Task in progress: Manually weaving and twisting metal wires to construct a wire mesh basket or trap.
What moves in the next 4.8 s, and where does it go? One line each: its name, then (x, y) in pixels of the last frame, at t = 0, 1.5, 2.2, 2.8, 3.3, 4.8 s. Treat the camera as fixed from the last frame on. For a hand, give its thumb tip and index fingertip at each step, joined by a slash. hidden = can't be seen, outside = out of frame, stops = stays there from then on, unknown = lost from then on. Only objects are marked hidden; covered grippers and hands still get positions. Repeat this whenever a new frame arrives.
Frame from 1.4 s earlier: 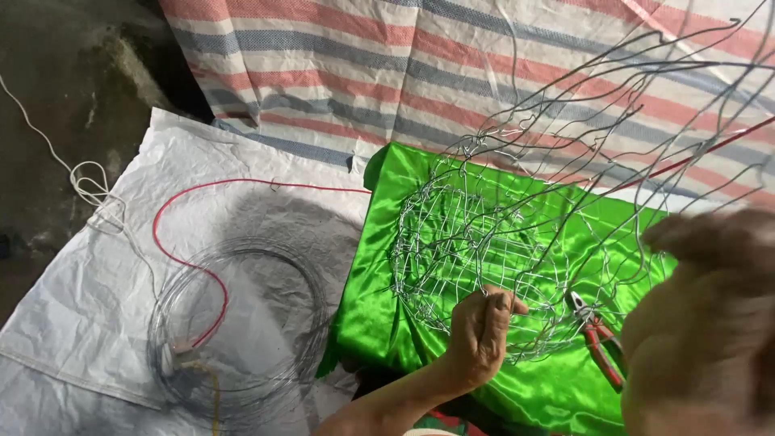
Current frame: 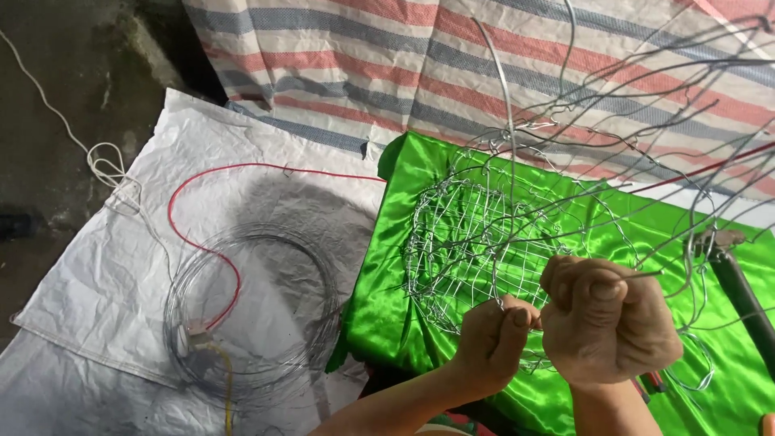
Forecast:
wire mesh basket: (521, 242) (503, 248) (537, 251) (546, 254) (547, 257) (525, 258)
left hand: (526, 316)/(535, 324) (422, 279)/(425, 270) (517, 240)/(526, 219) (433, 157)/(432, 131) (436, 179)/(443, 169) (441, 290)/(435, 268)
right hand: (609, 291)/(573, 296) (607, 325)/(663, 231) (669, 325)/(735, 302) (613, 327)/(631, 303) (637, 315)/(652, 296) (662, 238)/(685, 209)

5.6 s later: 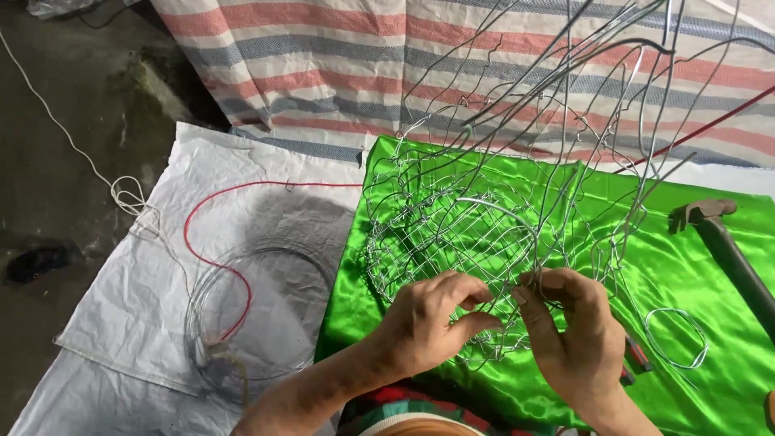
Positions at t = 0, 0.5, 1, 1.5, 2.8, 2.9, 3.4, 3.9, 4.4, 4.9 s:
wire mesh basket: (494, 236) (497, 231) (494, 233) (492, 234) (499, 236) (500, 236) (500, 237) (512, 231) (521, 238) (526, 242)
left hand: (496, 325)/(483, 295) (477, 305)/(476, 295) (457, 286)/(454, 277) (458, 293)/(450, 279) (484, 283)/(513, 282) (500, 285)/(520, 278) (545, 313)/(532, 269) (531, 300)/(519, 285) (535, 303)/(523, 289) (550, 336)/(545, 337)
right hand: (521, 300)/(552, 278) (534, 300)/(548, 283) (522, 294)/(553, 277) (540, 299)/(547, 275) (536, 309)/(539, 267) (539, 302)/(538, 266) (551, 289)/(553, 267) (576, 275)/(593, 259) (559, 286)/(568, 272) (603, 287)/(582, 282)

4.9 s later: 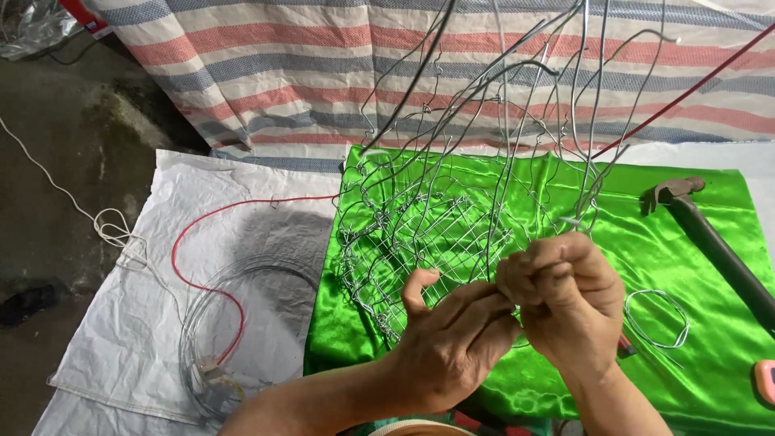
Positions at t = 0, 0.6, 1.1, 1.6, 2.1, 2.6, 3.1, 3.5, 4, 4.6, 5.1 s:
wire mesh basket: (470, 236) (467, 237) (459, 231) (465, 236) (459, 240) (455, 245) (462, 262) (462, 262) (465, 249) (463, 251) (456, 239)
left hand: (519, 326)/(514, 327) (497, 328)/(513, 307) (507, 332)/(512, 311) (508, 330)/(493, 324) (502, 326)/(498, 319) (523, 324)/(507, 275) (465, 313)/(456, 291) (429, 280)/(420, 263) (491, 220)/(506, 206) (471, 250)/(469, 244) (461, 192)/(485, 183)
right hand: (557, 273)/(538, 270) (628, 275)/(592, 283) (585, 315)/(555, 323) (576, 282)/(558, 283) (585, 286)/(577, 308) (511, 310)/(526, 247) (566, 364)/(570, 344) (542, 370)/(538, 355) (490, 325)/(471, 303) (467, 294)/(500, 236) (441, 304)/(458, 286)

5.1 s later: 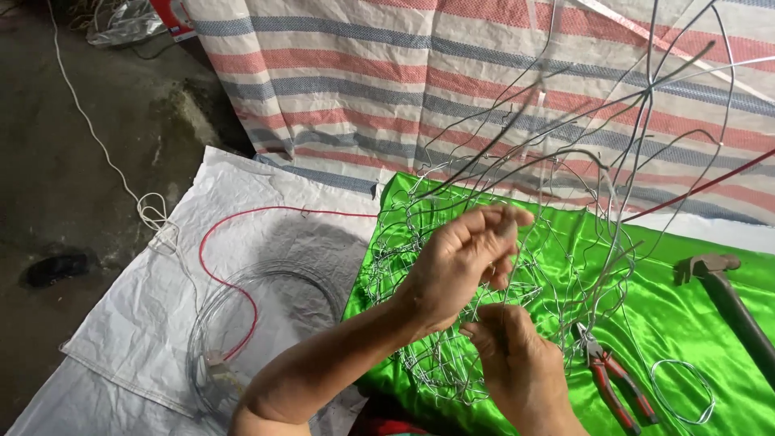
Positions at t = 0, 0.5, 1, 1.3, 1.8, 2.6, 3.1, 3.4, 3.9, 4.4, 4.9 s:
wire mesh basket: (499, 269) (502, 271) (496, 277) (489, 278) (491, 281) (478, 277) (481, 272) stops
left hand: (508, 230)/(529, 225) (524, 239)/(535, 170) (485, 185)/(506, 205) (487, 187)/(504, 193) (518, 212)/(503, 161) (495, 343)/(486, 324) (498, 349)/(492, 338) (502, 353)/(496, 342) (512, 359)/(507, 305) (517, 364)/(501, 304) (522, 364)/(511, 305)
right hand: (468, 332)/(485, 318) (468, 329)/(482, 318) (468, 330)/(479, 329) (470, 331)/(481, 335) (493, 326)/(483, 306) (493, 313)/(491, 273) (534, 272)/(523, 263) (542, 258)/(529, 246) (558, 241)/(549, 231) (582, 233)/(575, 252) (533, 289)/(564, 218)

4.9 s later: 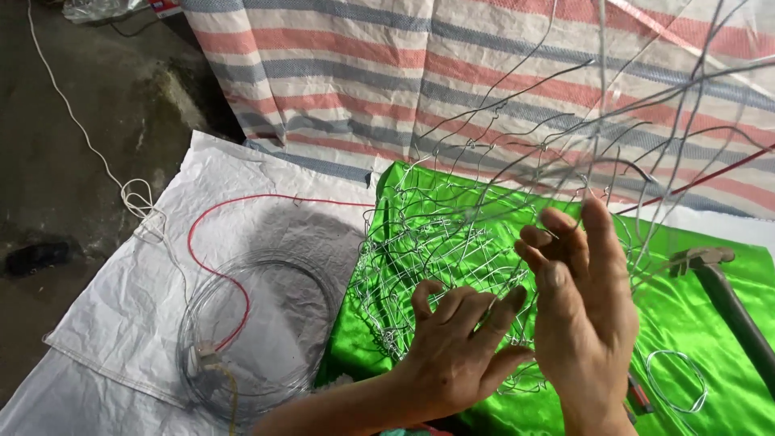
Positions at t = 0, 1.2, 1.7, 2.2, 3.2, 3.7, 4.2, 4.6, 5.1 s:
wire mesh basket: (499, 257) (491, 266) (486, 269) (526, 270) (519, 261) stops
left hand: (534, 352)/(524, 292) (347, 240)/(357, 218) (371, 234)/(367, 228) (399, 223)/(394, 221) (394, 279)/(391, 265) (388, 309)/(393, 296) (386, 340)/(442, 288) (392, 340)/(442, 286) (394, 330)/(435, 285)
right hand: (551, 276)/(587, 201) (606, 306)/(600, 273) (572, 305)/(582, 279) (636, 314)/(642, 291) (620, 366)/(631, 363) (464, 408)/(469, 389) (443, 389)/(458, 348) (451, 381)/(455, 346) (454, 378)/(454, 346)

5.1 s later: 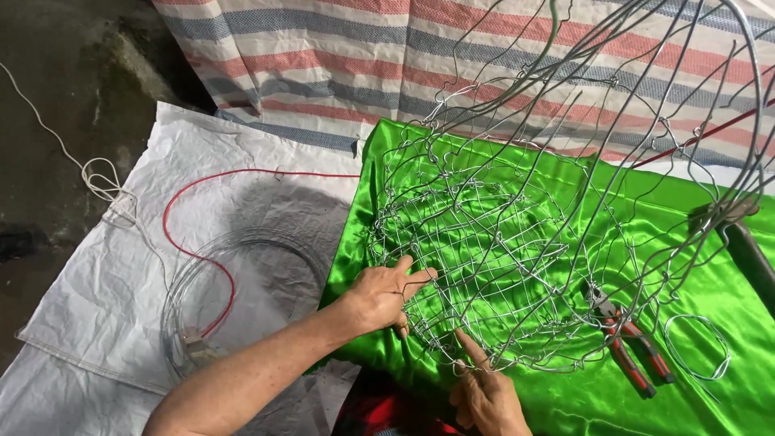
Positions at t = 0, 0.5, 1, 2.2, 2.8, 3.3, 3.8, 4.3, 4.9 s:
left hand: (394, 323)/(434, 271) (414, 302)/(416, 274) (394, 323)/(437, 264) (413, 309)/(446, 273) (399, 334)/(429, 272) (400, 322)/(428, 268) stops
right hand: (461, 368)/(458, 333) (460, 367)/(457, 332) (452, 373)/(462, 328) (441, 361)/(444, 313) (447, 376)/(456, 324) (507, 392)/(501, 361) (487, 385)/(485, 330) (486, 368)/(476, 325) (493, 360)/(481, 324)

